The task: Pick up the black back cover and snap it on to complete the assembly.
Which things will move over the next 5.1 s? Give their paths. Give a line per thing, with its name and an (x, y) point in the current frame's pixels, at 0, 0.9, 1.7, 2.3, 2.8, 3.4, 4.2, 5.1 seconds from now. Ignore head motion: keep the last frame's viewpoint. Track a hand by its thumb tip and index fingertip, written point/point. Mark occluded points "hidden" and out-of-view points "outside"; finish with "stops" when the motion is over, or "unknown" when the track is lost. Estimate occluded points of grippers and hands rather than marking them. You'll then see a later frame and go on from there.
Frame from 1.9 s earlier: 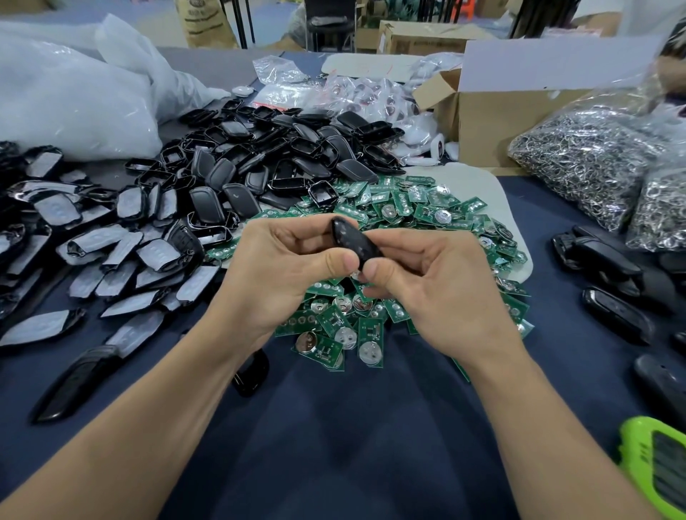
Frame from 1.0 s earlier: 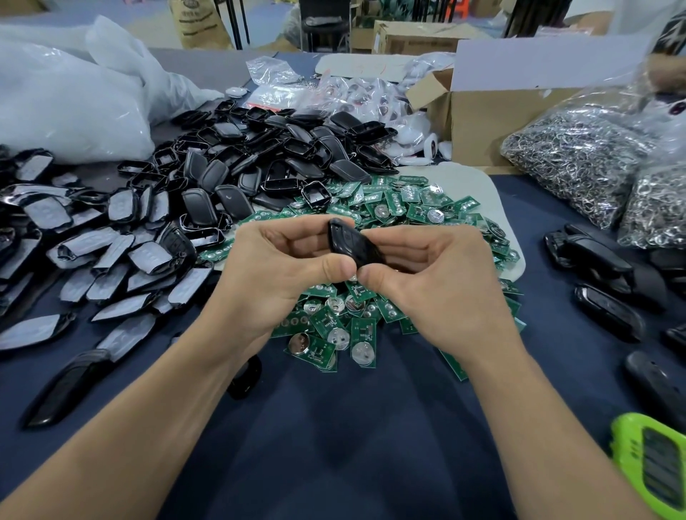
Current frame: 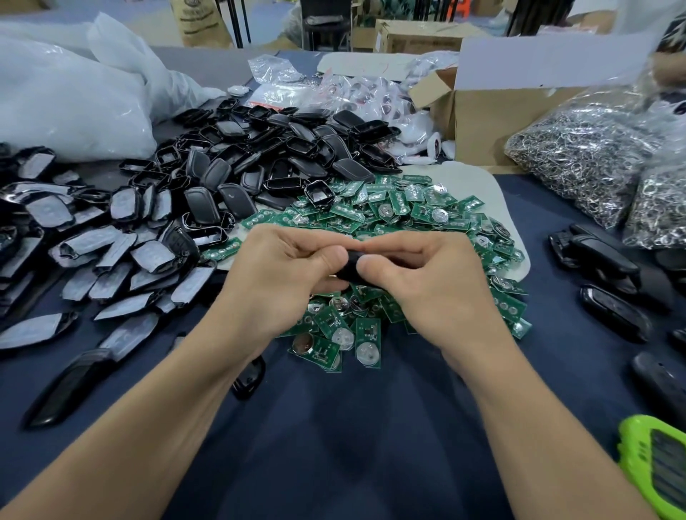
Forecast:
black key fob: (356, 265) (373, 249) (372, 257) (371, 240) (380, 243) (352, 245) (349, 259) (352, 260)
left hand: (340, 253)/(359, 245) (354, 248)/(368, 224) (359, 257)/(373, 232) (348, 237)/(357, 222) (361, 268)/(371, 231) (364, 264)/(358, 199) (368, 268)/(359, 258) (358, 266)/(365, 257)
right hand: (359, 266)/(354, 247) (374, 264)/(375, 233) (363, 265)/(375, 250) (381, 259)/(379, 225) (379, 248)/(388, 215) (382, 254)/(371, 233) (369, 262)/(375, 250) (371, 258)/(374, 251)

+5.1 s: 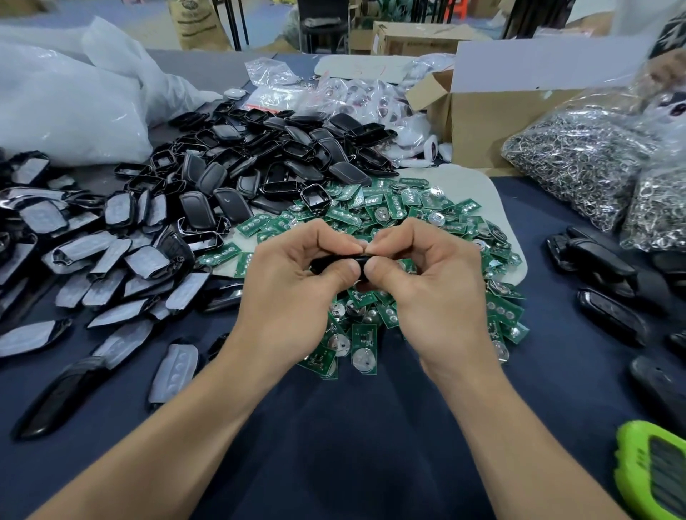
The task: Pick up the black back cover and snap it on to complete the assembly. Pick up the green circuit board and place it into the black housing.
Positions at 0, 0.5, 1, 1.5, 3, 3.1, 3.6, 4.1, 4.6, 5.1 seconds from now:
black key fob: (348, 265) (361, 249) (368, 252) (365, 251) (621, 269) stops
black key fob housing: (315, 197) (315, 197) (315, 197) (315, 197) (315, 197) (315, 197) (308, 189) (339, 260) (352, 252) (357, 242)
green circuit board: hidden hidden hidden hidden (409, 267) (410, 259) (398, 245) (394, 238) (390, 237) (387, 242)
left hand: (354, 271)/(361, 263) (365, 269)/(362, 230) (376, 271)/(360, 245) (373, 268)/(369, 236) (291, 213)/(297, 180) (288, 197)/(303, 162) (313, 185)/(307, 183) (336, 276)/(353, 233) (359, 253)/(345, 232) (356, 254)/(359, 241)
right hand: (367, 264)/(370, 257) (377, 265)/(386, 241) (361, 271)/(375, 241) (374, 274)/(373, 237) (387, 270)/(390, 267) (383, 258)/(393, 237) (398, 252)/(409, 247) (396, 239)/(412, 230) (397, 230)/(403, 232) (383, 253)/(401, 235)

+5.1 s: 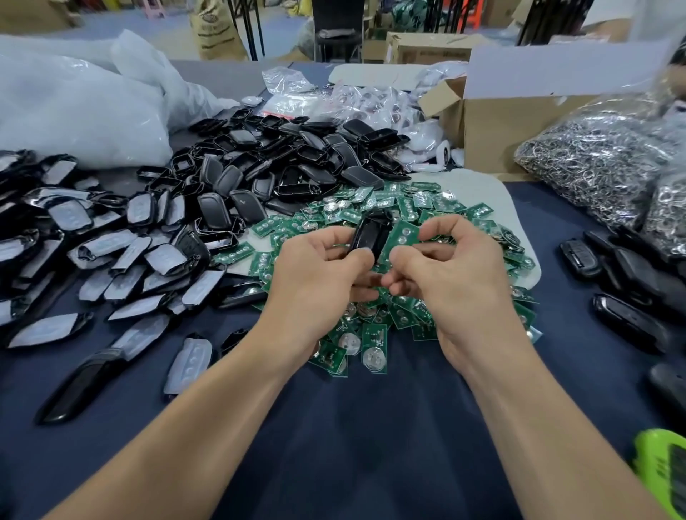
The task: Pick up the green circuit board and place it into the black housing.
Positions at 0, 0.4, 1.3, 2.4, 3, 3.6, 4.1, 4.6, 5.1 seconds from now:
black key fob housing: (369, 239) (380, 235) (384, 244) (384, 249) (386, 253) (373, 229) (365, 225) (372, 265) (375, 255)
green circuit board: (399, 242) (396, 239) (390, 245) (383, 249) (386, 249) (391, 238) (381, 224) (395, 256) (388, 251)
left hand: (367, 254)/(370, 241) (361, 244)/(377, 223) (382, 257)/(390, 226) (380, 257)/(389, 232) (376, 254)/(390, 244) (384, 259)/(383, 209) (384, 242)/(385, 226) (376, 229)/(396, 271) (355, 249)/(380, 248)
right hand: (394, 253)/(413, 236) (391, 247)/(404, 257) (388, 245)/(396, 265) (392, 244)/(405, 248) (380, 254)/(395, 245) (401, 238)/(398, 235) (376, 243)/(383, 198) (395, 253)/(410, 239) (394, 242)/(412, 236)

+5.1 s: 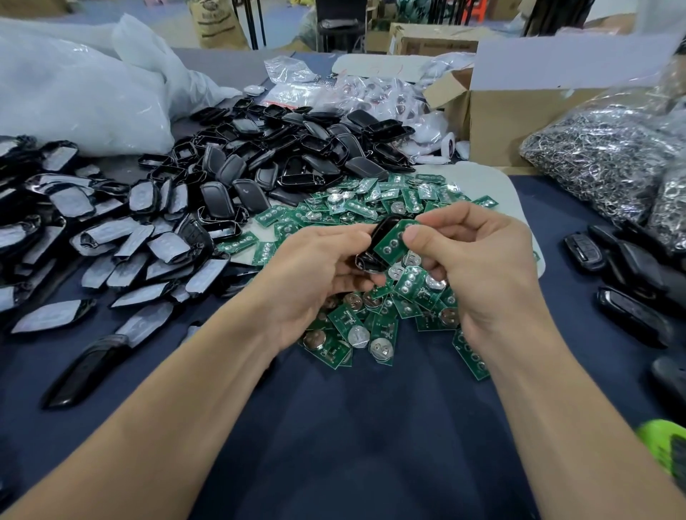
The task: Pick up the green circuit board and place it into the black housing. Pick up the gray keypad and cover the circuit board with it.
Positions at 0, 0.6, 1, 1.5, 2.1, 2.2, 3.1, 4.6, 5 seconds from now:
black key fob housing: (381, 246) (382, 248) (384, 250) (387, 248) (379, 254) (353, 229) (164, 168) (359, 235) (363, 237)
green circuit board: (394, 242) (392, 248) (391, 249) (389, 248) (381, 250) (354, 226) (163, 165) (361, 230) (364, 231)
gray keypad cover: (239, 277) (239, 277) (239, 277) (239, 277) (239, 277) (239, 277) (206, 254) (383, 234) (393, 225)
left hand: (360, 240)/(386, 239) (367, 242)/(390, 243) (379, 247)/(396, 254) (373, 265)/(391, 248) (369, 268)/(386, 259) (343, 244)/(358, 229) (172, 182)/(181, 174) (365, 244)/(370, 232) (366, 240)/(374, 238)
right hand: (401, 233)/(419, 227) (396, 233)/(410, 230) (392, 231)/(412, 234) (385, 238)/(399, 221) (371, 244)/(384, 244) (367, 245)/(370, 235) (225, 270)/(209, 256) (373, 247)/(388, 236) (378, 254)/(398, 237)

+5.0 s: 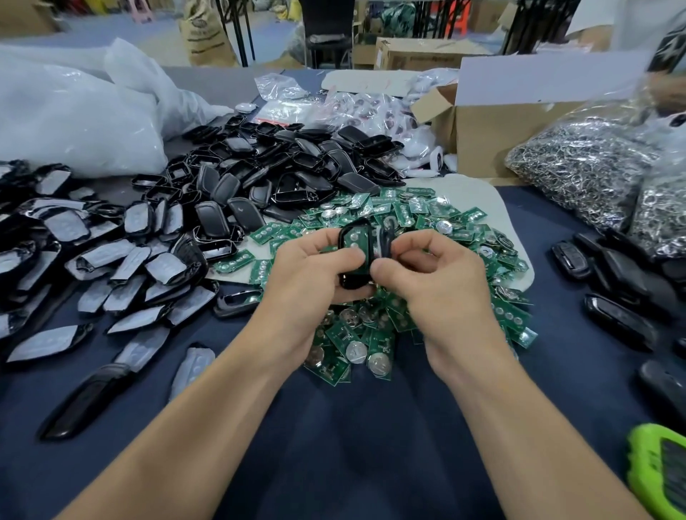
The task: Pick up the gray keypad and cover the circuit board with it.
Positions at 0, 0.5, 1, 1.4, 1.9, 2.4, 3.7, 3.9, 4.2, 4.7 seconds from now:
black key fob housing: (356, 253) (328, 239) (329, 241) (344, 247) (364, 256) (352, 253) (371, 249) stops
green circuit board: (357, 247) (328, 232) (330, 236) (347, 244) (365, 254) (352, 249) hidden hidden hidden hidden
gray keypad cover: (385, 240) (396, 241) (398, 266) (391, 265) (387, 259) (380, 256) (378, 246) stops
left hand: (359, 256)/(367, 254) (327, 238)/(336, 237) (329, 243)/(341, 243) (339, 247)/(344, 257) (361, 246)/(371, 245) (350, 243)/(355, 252) (366, 260)/(369, 225) (366, 260)/(368, 231) (369, 259)/(367, 229) (371, 264)/(366, 228)
right hand: (372, 269)/(390, 252) (401, 251)/(373, 229) (394, 265)/(379, 257) (396, 257)/(377, 256) (393, 263)/(373, 240) (383, 259)/(379, 237) (368, 269)/(378, 228) (367, 274)/(373, 232) stops

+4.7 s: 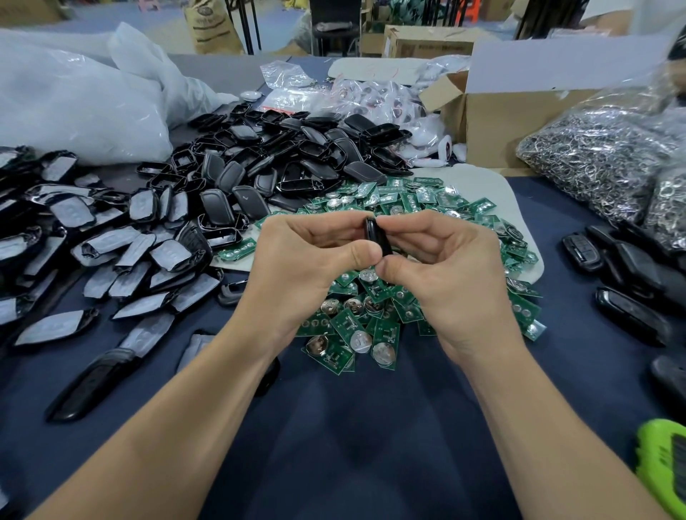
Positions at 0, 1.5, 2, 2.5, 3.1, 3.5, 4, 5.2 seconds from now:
black key fob housing: (375, 240) (396, 251) (397, 248) (394, 243) (377, 231) (378, 236) (367, 245) (370, 247)
gray keypad cover: (382, 238) (399, 245) (400, 242) (397, 237) (381, 227) (382, 231) (370, 240) (372, 243)
left hand: (378, 252)/(373, 216) (370, 245)/(374, 229) (379, 250)/(382, 223) (377, 244)/(382, 217) (368, 234)/(372, 210) (377, 240)/(383, 206) (384, 240)/(393, 212) (376, 249)/(385, 228)
right hand: (372, 267)/(379, 224) (382, 255)/(386, 230) (382, 252)/(379, 221) (381, 251)/(384, 223) (380, 245)/(381, 231) (381, 252)/(386, 233) (385, 241)/(383, 228) (379, 256)/(390, 250)

